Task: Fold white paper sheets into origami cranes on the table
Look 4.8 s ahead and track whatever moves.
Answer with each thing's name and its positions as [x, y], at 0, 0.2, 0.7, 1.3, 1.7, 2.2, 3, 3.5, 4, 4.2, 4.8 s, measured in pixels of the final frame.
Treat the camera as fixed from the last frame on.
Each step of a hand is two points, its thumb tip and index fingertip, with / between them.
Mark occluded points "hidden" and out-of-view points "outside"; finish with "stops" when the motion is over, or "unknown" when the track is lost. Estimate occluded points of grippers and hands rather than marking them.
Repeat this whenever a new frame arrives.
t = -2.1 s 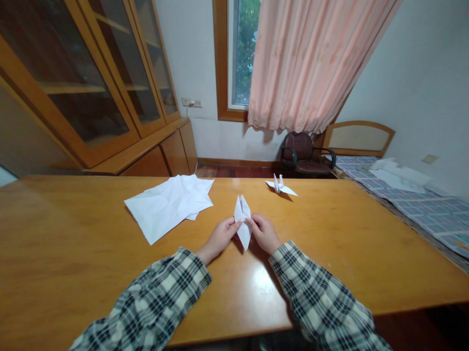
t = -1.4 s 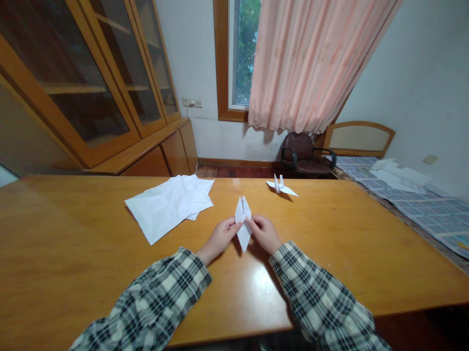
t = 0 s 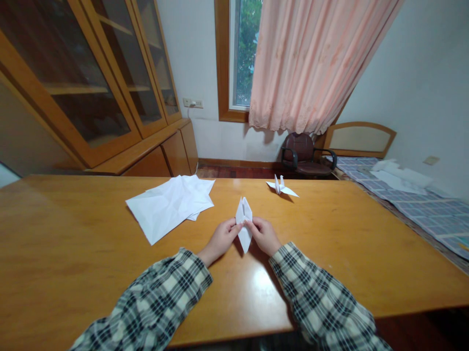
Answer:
left hand: [244, 224]/[247, 226] [244, 224]/[247, 228] [243, 224]/[245, 230] [244, 223]/[246, 228] [244, 223]/[246, 229] [242, 221]/[244, 226] [243, 223]/[241, 233] [240, 221]/[240, 233] [240, 221]/[241, 232] [241, 221]/[242, 230] [239, 219]/[244, 224]

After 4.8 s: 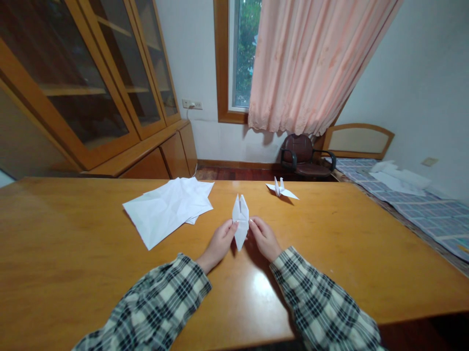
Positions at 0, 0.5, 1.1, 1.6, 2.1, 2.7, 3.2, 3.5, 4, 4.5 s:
left hand: [238, 223]/[244, 227] [239, 223]/[244, 227] [239, 224]/[237, 225] [241, 226]/[242, 225] [242, 227]/[244, 226] [244, 229]/[245, 227] [246, 231]/[248, 229] stops
right hand: [250, 222]/[247, 230] [249, 224]/[245, 227] [245, 228]/[245, 228] [245, 228]/[241, 226] [250, 223]/[251, 216] [251, 222]/[250, 218] [251, 222]/[250, 221] [251, 224]/[248, 222] [247, 227]/[247, 224] [248, 226]/[252, 227]

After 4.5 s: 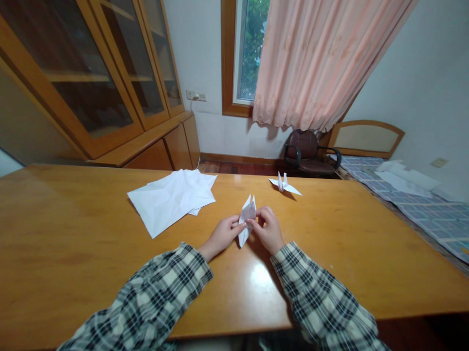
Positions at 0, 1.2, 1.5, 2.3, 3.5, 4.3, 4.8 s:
right hand: [250, 219]/[253, 221] [251, 222]/[243, 219] [250, 222]/[242, 219] [252, 227]/[240, 218] [250, 216]/[250, 225] [250, 217]/[253, 227] [248, 218]/[249, 228]

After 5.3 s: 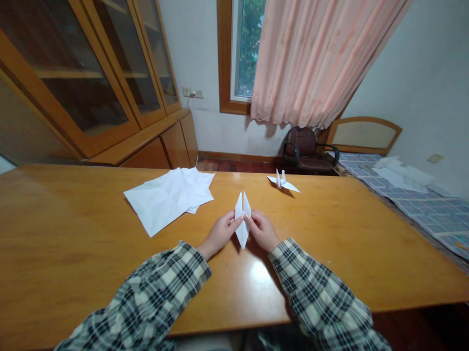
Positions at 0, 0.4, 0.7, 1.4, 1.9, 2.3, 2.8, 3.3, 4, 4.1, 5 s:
partly folded white paper crane: [243, 219] [242, 220] [244, 218] [245, 219] [246, 218] [248, 223] [253, 230] [253, 241] stops
left hand: [243, 219]/[245, 218] [243, 220]/[244, 219] [242, 217]/[243, 221] [241, 218]/[240, 227] [241, 218]/[239, 228] [244, 222]/[240, 230] [246, 225]/[244, 231] [239, 216]/[242, 211] [241, 219]/[241, 215] [241, 219]/[241, 215] [239, 215]/[238, 216]
right hand: [245, 216]/[247, 227] [245, 217]/[246, 227] [247, 215]/[248, 226] [245, 217]/[242, 219] [245, 216]/[242, 220] [250, 212]/[247, 215] [253, 210]/[253, 217] [245, 219]/[241, 226] [244, 219]/[241, 225] [244, 219]/[241, 225] [239, 222]/[240, 224]

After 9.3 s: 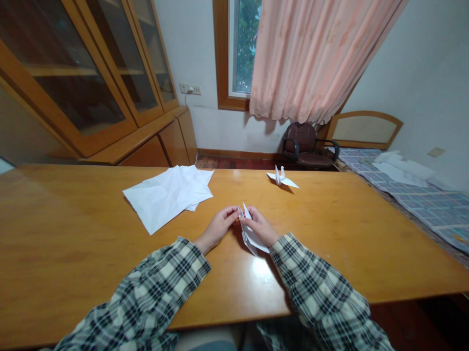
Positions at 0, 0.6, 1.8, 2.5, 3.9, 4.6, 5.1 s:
partly folded white paper crane: [252, 234] [252, 233] [254, 237] [253, 234] [254, 235] [245, 227] [243, 229]
left hand: [241, 212]/[243, 215] [239, 214]/[237, 209] [238, 216]/[237, 215] [238, 214]/[237, 215] [244, 219]/[245, 222] [236, 209]/[235, 215] [234, 207]/[234, 213]

